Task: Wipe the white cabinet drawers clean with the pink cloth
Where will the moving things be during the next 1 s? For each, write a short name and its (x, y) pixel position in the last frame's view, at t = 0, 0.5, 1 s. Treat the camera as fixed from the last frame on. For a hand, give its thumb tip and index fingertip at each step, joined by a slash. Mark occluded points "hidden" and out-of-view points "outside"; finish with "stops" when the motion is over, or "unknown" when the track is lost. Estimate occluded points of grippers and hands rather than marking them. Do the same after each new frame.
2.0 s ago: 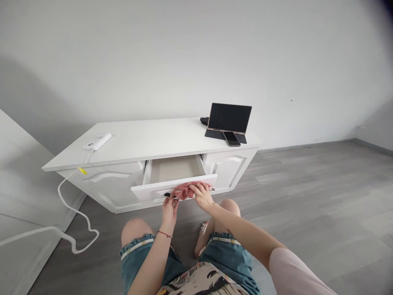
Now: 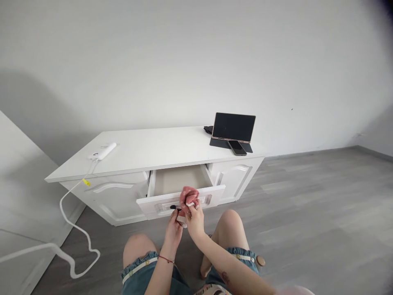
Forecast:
pink cloth: (189, 198) (160, 209) (148, 216)
right hand: (188, 209)/(183, 203) (163, 217)/(162, 214) (151, 224)/(146, 219)

